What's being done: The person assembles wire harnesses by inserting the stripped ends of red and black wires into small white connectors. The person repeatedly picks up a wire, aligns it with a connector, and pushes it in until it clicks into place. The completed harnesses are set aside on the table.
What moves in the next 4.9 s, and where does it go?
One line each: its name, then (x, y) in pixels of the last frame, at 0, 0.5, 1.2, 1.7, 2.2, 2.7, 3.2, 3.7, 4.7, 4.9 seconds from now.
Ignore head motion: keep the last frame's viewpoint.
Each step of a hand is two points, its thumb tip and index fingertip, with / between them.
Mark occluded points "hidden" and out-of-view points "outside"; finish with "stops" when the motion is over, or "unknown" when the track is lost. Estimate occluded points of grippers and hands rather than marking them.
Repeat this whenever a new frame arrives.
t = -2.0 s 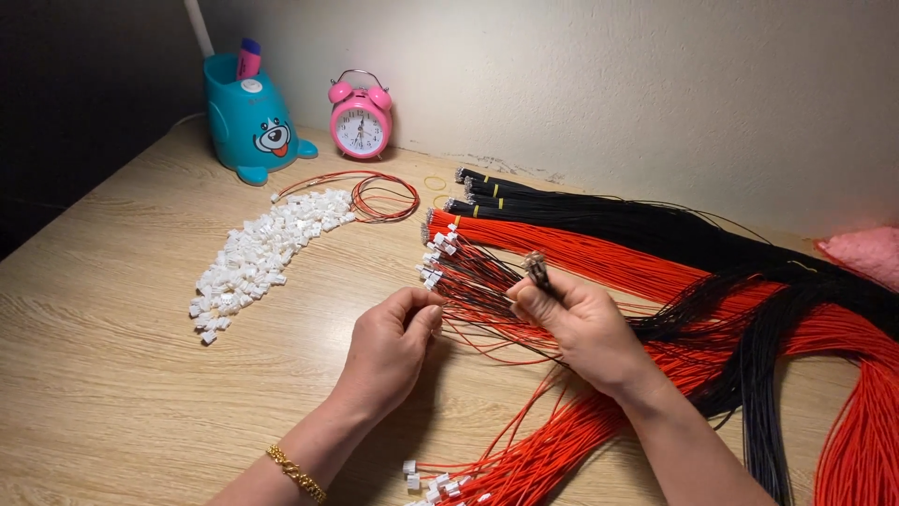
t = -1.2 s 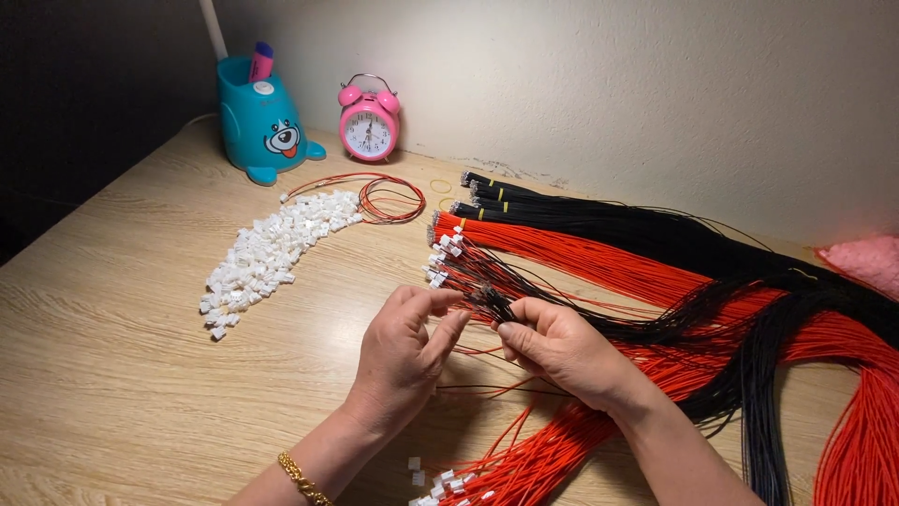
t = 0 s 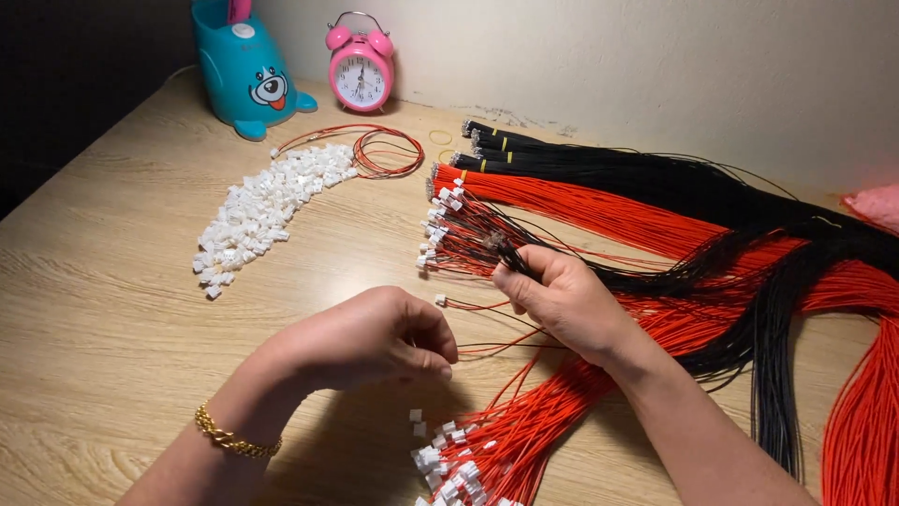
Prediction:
bunch of black wires with metal tips: (513, 260) (579, 229) (550, 227) (574, 215) (578, 219) (499, 285) (490, 280) (500, 272) (509, 280) (506, 282)
red wire with white connector: (478, 306) (504, 293) (482, 284) (482, 284) hidden hidden hidden hidden hidden hidden
few red wires with white connectors: hidden hidden hidden (534, 355) (554, 339) (480, 322) (479, 319) (480, 320) (483, 321) (485, 325)
left hand: (446, 375)/(443, 369) (465, 283)/(454, 283) (519, 358)/(490, 352) (499, 371)/(483, 368) (528, 346)/(522, 343) (463, 311)/(466, 302) (451, 303)/(471, 282) (454, 294)/(465, 292) (457, 306)/(463, 292) (461, 308)/(464, 287)
right hand: (492, 271)/(497, 285) (550, 241)/(542, 251) (529, 237)/(521, 244) (551, 227)/(540, 238) (554, 235)/(549, 251) (481, 304)/(486, 320) (473, 300)/(471, 302) (477, 290)/(476, 294) (487, 302)/(486, 298) (487, 307)/(484, 300)

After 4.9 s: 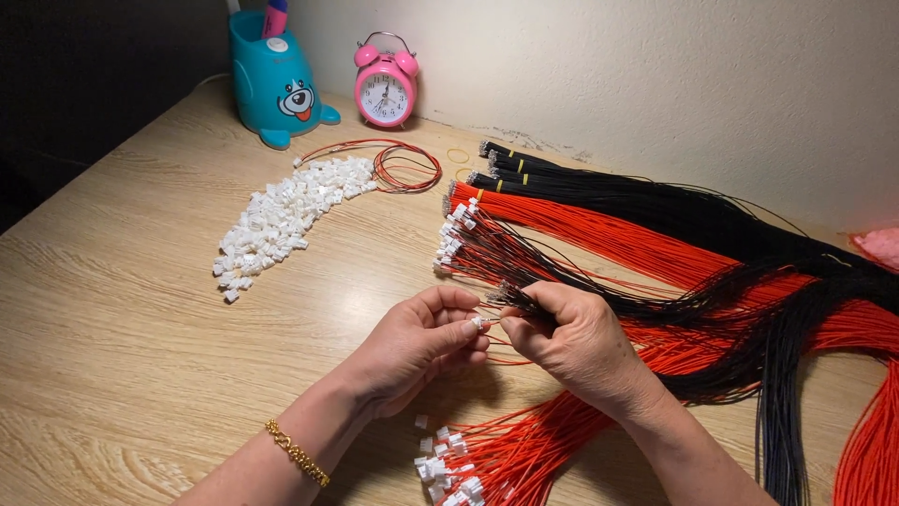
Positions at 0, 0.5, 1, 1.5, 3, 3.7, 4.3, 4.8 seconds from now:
bunch of black wires with metal tips: (524, 302) (513, 317) (517, 307) (523, 305) (516, 292) (516, 290) (527, 300) (521, 302)
left hand: (478, 325)/(481, 304) (483, 331)/(482, 309) (480, 327)/(483, 317) (484, 330)/(486, 321) (484, 311)/(482, 307) (479, 306)/(485, 314) (476, 311)/(482, 293) (473, 297)/(486, 307)
right hand: (504, 325)/(501, 318) (511, 324)/(502, 323) (511, 329)/(509, 332) (499, 334)/(502, 333) (509, 319)/(500, 320) (503, 305)/(507, 324) (504, 316)/(504, 323) (501, 316)/(503, 322)

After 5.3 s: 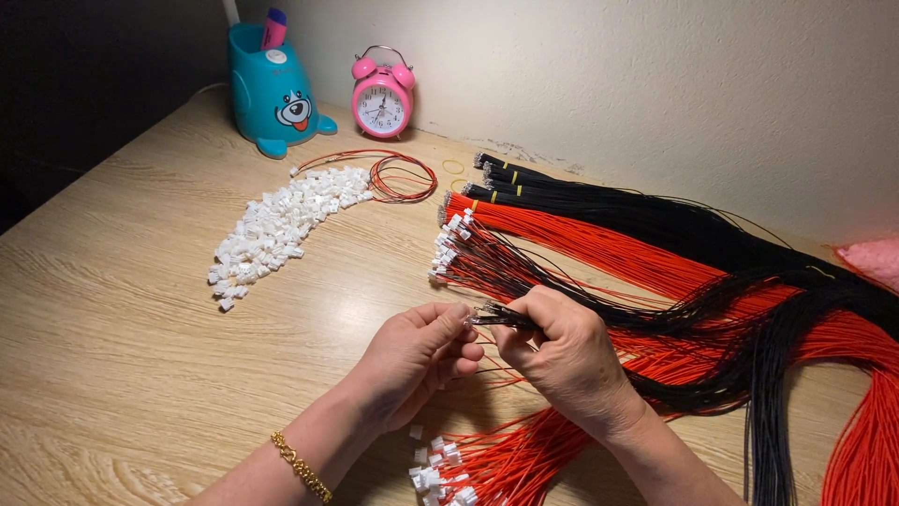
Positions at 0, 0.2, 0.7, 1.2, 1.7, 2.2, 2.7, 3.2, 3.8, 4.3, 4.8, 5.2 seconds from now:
bunch of black wires with metal tips: (511, 318) (509, 319) (500, 325) (499, 319) (548, 275) (499, 302) (499, 317) (492, 316) (495, 314) (491, 318) (505, 308) (517, 290)
few red wires with white connectors: (497, 370) (497, 370) (495, 372) (494, 368) (507, 370) (492, 346) (500, 370) stops
left hand: (466, 309)/(469, 322) (468, 308)/(470, 322) (470, 308)/(468, 328) (471, 311)/(472, 326) (476, 339)/(470, 302) (454, 320)/(457, 326) (500, 337)/(499, 335) (493, 336)/(501, 330) (491, 331)/(491, 339) (494, 331)/(494, 332) (479, 317)/(479, 324) (471, 382)/(465, 342)
right hand: (503, 326)/(506, 337) (505, 326)/(509, 336) (498, 332)/(500, 338) (487, 330)/(487, 333) (530, 285)/(516, 287) (500, 333)/(491, 322) (496, 352)/(483, 329) (497, 348)/(485, 335) (506, 333)/(495, 338) (502, 338)/(492, 344) (499, 329)/(495, 335) (512, 316)/(511, 327)

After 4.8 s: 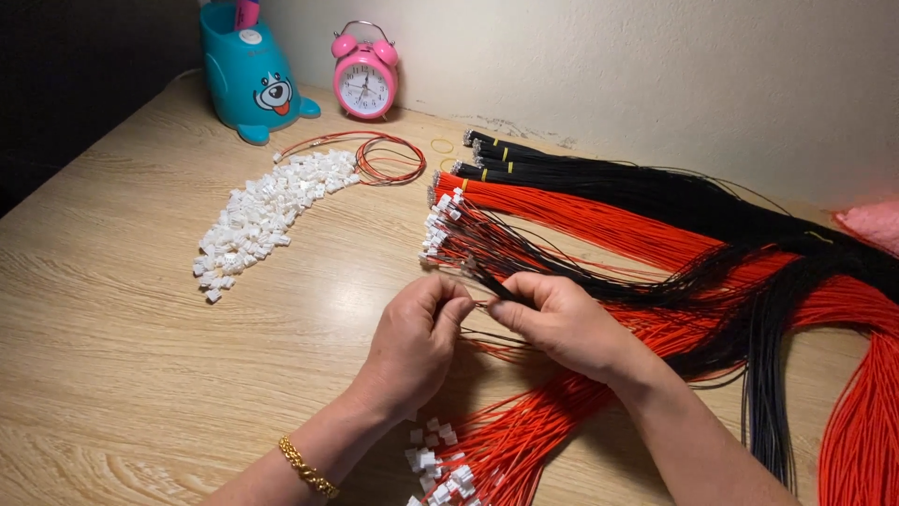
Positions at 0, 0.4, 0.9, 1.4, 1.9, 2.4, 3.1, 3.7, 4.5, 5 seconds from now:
bunch of black wires with metal tips: (494, 285) (505, 266) (476, 302) (519, 220) (515, 221) (528, 219) stops
few red wires with white connectors: (486, 342) (488, 348) (478, 281) (490, 242) stops
few red wires with white connectors: hidden hidden hidden hidden (510, 417) (532, 362) (508, 380) (521, 377) (536, 366) (546, 347)
left hand: (467, 296)/(468, 302) (462, 361)/(454, 322) (450, 282)/(458, 273) (436, 433)/(435, 390) (480, 445)/(449, 443) (496, 356)/(483, 377) (470, 399)/(463, 395) (475, 387)/(463, 388) (510, 396)/(486, 394) (516, 355)/(505, 368)
right hand: (488, 307)/(485, 313) (501, 293)/(501, 305) (478, 334)/(473, 344) (512, 238)/(504, 249) (506, 242)/(510, 258) (521, 241)/(511, 249) stops

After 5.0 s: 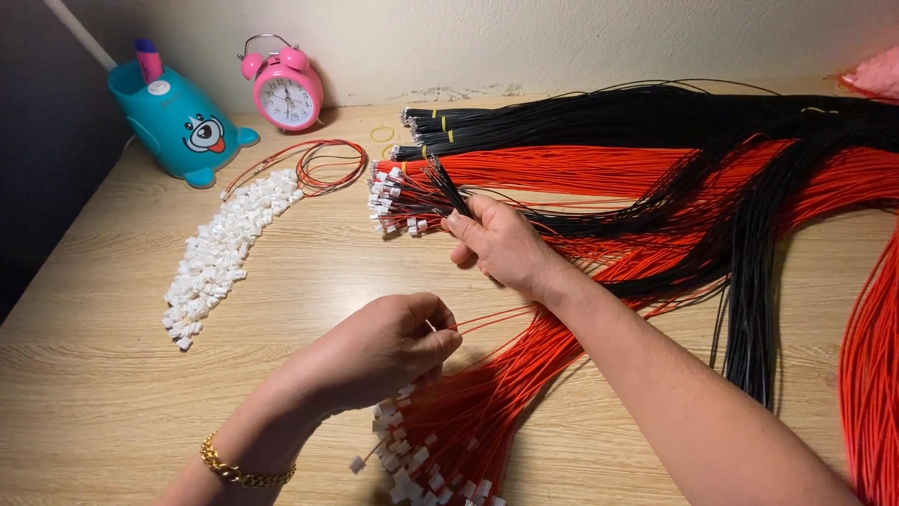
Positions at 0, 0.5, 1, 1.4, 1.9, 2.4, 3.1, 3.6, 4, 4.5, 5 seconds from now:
bunch of black wires with metal tips: (451, 193) (450, 194) (447, 193) (451, 195) (449, 196) (430, 224) (427, 242) (430, 226) (429, 229) (429, 234) (432, 238)
few red wires with white connectors: (489, 319) (467, 312) (461, 325) (451, 333) (450, 335) (432, 331) (456, 300) (455, 298) (452, 285) (449, 276) (453, 283)
left hand: (455, 336)/(454, 349) (414, 323)/(429, 311) (403, 342)/(418, 323) (394, 370)/(399, 340) (404, 383)/(397, 378) (373, 332)/(377, 330) (414, 267)/(419, 262) (414, 265)/(419, 264) (403, 264)/(418, 250) (400, 264)/(405, 251) (404, 266)/(408, 253)
right hand: (447, 217)/(448, 226) (443, 216)/(444, 224) (443, 217)/(443, 225) (449, 219)/(443, 227) (447, 221)/(442, 230) (430, 248)/(441, 255) (426, 277)/(435, 275) (411, 251)/(426, 258) (407, 254)/(413, 252) (421, 256)/(431, 270) (419, 258)/(415, 261)

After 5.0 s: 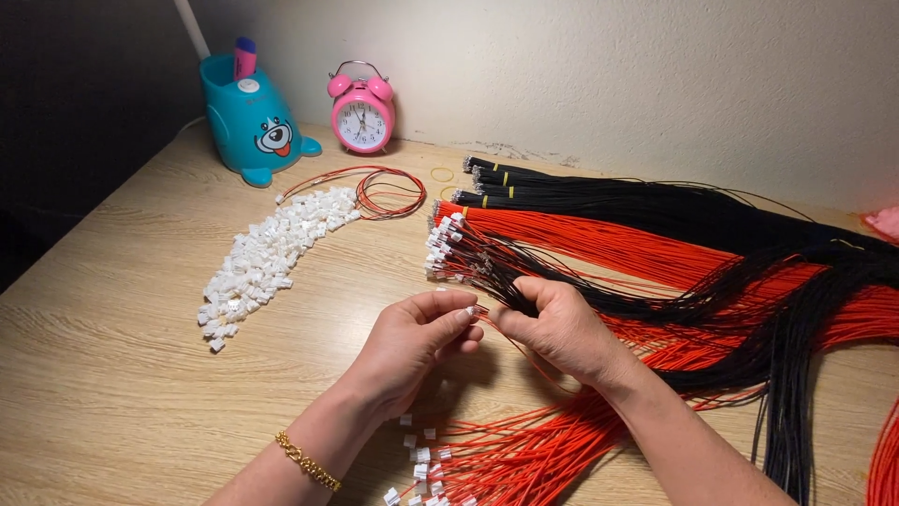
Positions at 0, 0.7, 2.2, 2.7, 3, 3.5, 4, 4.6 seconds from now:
few red wires with white connectors: (511, 340) (520, 363) (494, 337) (502, 340) stops
red wire with white connector: hidden hidden (474, 425) (483, 425) (488, 422) (491, 417) (494, 403) (509, 384)
left hand: (471, 314)/(474, 302) (479, 319)/(483, 303) (473, 315)/(465, 298) (436, 438)/(428, 421) (439, 437)/(435, 429) (454, 447)/(421, 454) (437, 393)/(432, 399) (470, 313)/(468, 319)
right hand: (489, 309)/(483, 311) (484, 323)/(487, 318) (489, 307)/(491, 309) (491, 299)/(493, 307) (495, 303)/(496, 312) (495, 301)/(499, 312) (496, 303)/(505, 313) (490, 317)/(491, 315)

